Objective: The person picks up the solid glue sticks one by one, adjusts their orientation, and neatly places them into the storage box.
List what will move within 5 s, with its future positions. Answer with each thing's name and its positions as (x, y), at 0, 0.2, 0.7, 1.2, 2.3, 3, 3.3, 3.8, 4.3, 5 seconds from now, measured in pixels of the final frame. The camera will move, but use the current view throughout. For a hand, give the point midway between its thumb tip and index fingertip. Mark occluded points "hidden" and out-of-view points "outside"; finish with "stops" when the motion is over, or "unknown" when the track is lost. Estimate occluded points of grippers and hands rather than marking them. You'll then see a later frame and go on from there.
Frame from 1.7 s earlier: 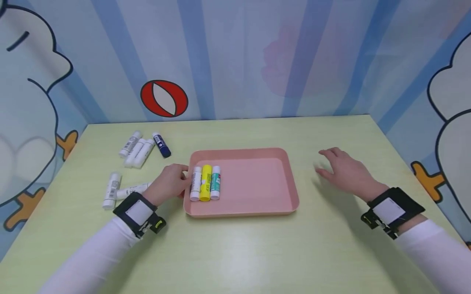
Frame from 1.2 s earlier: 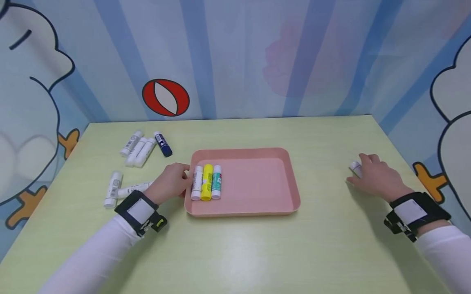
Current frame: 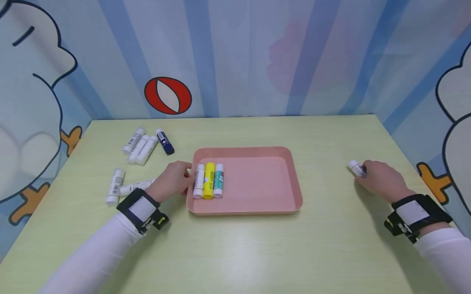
white glue stick: (359, 171) (355, 164) (326, 151) (285, 156) (250, 170) (241, 158) (243, 156) (246, 156) (243, 161) (231, 179)
left hand: (199, 172) (199, 172) (197, 166) (218, 154) (243, 169) (241, 162) (240, 165) (236, 167) (198, 165) (198, 174)
right hand: (350, 174) (345, 168) (318, 154) (280, 157) (250, 172) (255, 147) (251, 149) (251, 147) (247, 146) (231, 162)

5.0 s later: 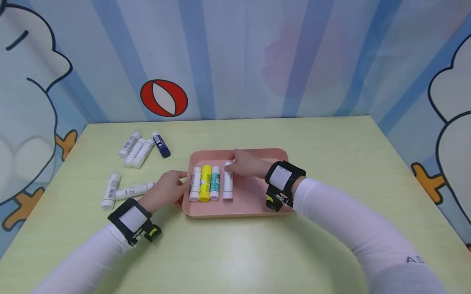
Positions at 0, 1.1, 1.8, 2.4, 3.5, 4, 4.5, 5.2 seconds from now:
white glue stick: (111, 190) (111, 190) (111, 190) (111, 190) (111, 190) (110, 191) (103, 178) (193, 166)
left hand: (194, 176) (194, 176) (194, 176) (194, 176) (123, 169) (122, 183) (116, 167) (196, 150)
right hand: (227, 164) (235, 165) (283, 154) (281, 175) stops

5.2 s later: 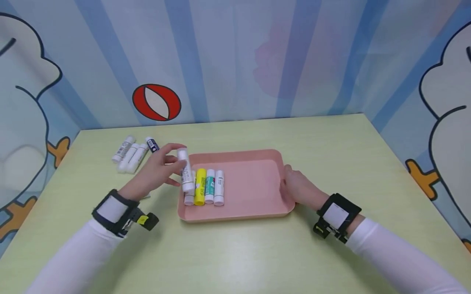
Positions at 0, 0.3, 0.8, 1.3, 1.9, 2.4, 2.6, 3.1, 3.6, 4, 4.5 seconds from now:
white glue stick: (186, 170) (211, 175) (229, 178) (230, 183) (229, 186) stops
white glue stick: (125, 198) (125, 198) (125, 198) (125, 198) (125, 198) (125, 198) (125, 198) (125, 198) (125, 199) (129, 194) (140, 182)
left hand: (190, 154) (215, 160) (234, 165) (236, 170) (232, 175) (227, 162) (205, 151) (145, 179) (137, 195) (139, 191) (153, 179)

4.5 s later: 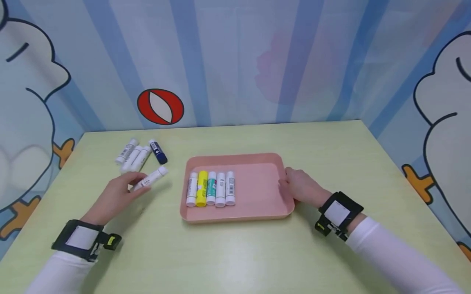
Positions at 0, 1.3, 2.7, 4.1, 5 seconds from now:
white glue stick: (149, 179) (220, 178) (272, 168) (273, 171) (276, 182)
left hand: (156, 180) (221, 179) (189, 177) (193, 182) (194, 182)
right hand: (277, 176) (227, 173) (272, 173) (273, 183) (278, 175)

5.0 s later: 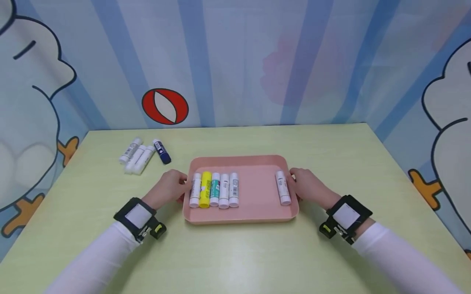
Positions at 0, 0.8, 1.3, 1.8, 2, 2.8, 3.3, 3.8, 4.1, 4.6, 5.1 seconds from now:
navy blue glue stick: (162, 151) (162, 151) (162, 150) (164, 148) (164, 147) (199, 157) (231, 182) (238, 188) (236, 188) (257, 172) (267, 178)
white glue stick: (135, 159) (135, 159) (135, 159) (135, 159) (133, 165) (147, 161) (159, 163) (174, 165) (182, 164) stops
white glue stick: (144, 160) hidden hidden hidden hidden (160, 156) (170, 164) (184, 166) (190, 164) stops
left hand: (197, 182) (166, 151) (168, 153) (169, 155) (170, 156) (201, 164) (225, 184) (231, 188) (229, 187) (194, 176) (195, 185)
right hand: (282, 177) (281, 178) (281, 179) (281, 178) (280, 178) (265, 157) (240, 179) (242, 188) (244, 189) (262, 181) (268, 184)

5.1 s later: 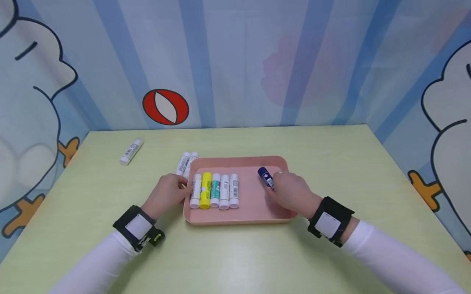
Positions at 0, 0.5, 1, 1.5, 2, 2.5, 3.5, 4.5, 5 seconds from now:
navy blue glue stick: (267, 179) (265, 184) (267, 186) (272, 188) stops
left hand: (196, 185) (196, 186) (196, 186) (196, 185) (196, 186) (196, 186) (147, 144) (136, 157) (142, 152)
right hand: (268, 185) (265, 184) (267, 191) (269, 188) (275, 181) (284, 179) stops

